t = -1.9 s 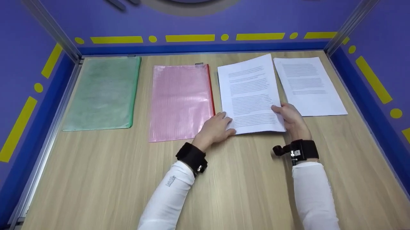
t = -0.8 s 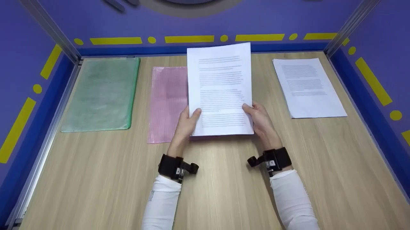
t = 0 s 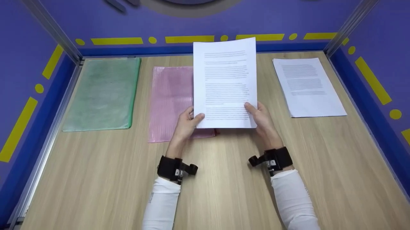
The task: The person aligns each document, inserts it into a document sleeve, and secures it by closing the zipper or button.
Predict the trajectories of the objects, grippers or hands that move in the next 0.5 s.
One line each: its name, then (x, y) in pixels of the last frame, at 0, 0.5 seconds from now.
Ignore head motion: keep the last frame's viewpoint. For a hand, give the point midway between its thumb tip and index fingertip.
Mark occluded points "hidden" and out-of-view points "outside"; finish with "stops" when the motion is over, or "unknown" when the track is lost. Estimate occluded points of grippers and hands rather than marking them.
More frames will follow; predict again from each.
white printed document: (225, 84) (236, 82)
right hand: (247, 104) (256, 102)

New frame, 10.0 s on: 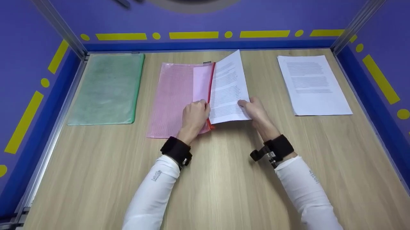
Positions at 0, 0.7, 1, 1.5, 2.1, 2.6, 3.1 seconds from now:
white printed document: (221, 91) (220, 95) (220, 95) (219, 95) (208, 96) (199, 97) (196, 97)
right hand: (241, 103) (243, 102) (246, 104) (246, 108) (235, 110) (226, 110) (222, 110)

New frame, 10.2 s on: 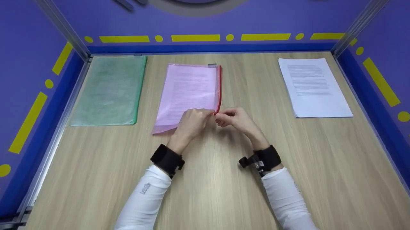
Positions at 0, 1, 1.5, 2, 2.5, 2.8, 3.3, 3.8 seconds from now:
white printed document: (190, 94) (191, 95) (193, 95) (199, 94) (209, 94) (214, 93) stops
pink document sleeve with red zipper: (190, 96) (191, 97) (193, 98) (198, 97) (208, 95) (212, 95) stops
left hand: (213, 116) (217, 118) (218, 120) (217, 124) (216, 126) (212, 125) (201, 124) (191, 123)
right hand: (218, 119) (223, 119) (226, 118) (230, 116) (241, 114) (248, 111) (255, 111) (263, 109)

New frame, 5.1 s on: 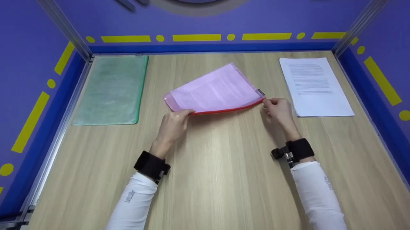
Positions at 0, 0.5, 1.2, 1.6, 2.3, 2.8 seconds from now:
white printed document: (216, 91) (219, 91) (224, 95) (226, 96) (223, 91) (223, 90)
pink document sleeve with red zipper: (214, 92) (217, 92) (223, 97) (227, 98) (224, 95) (225, 93)
left hand: (194, 116) (208, 116) (230, 131) (218, 125) (196, 112) (198, 111)
right hand: (266, 104) (248, 109) (237, 112) (245, 112) (247, 108) (252, 110)

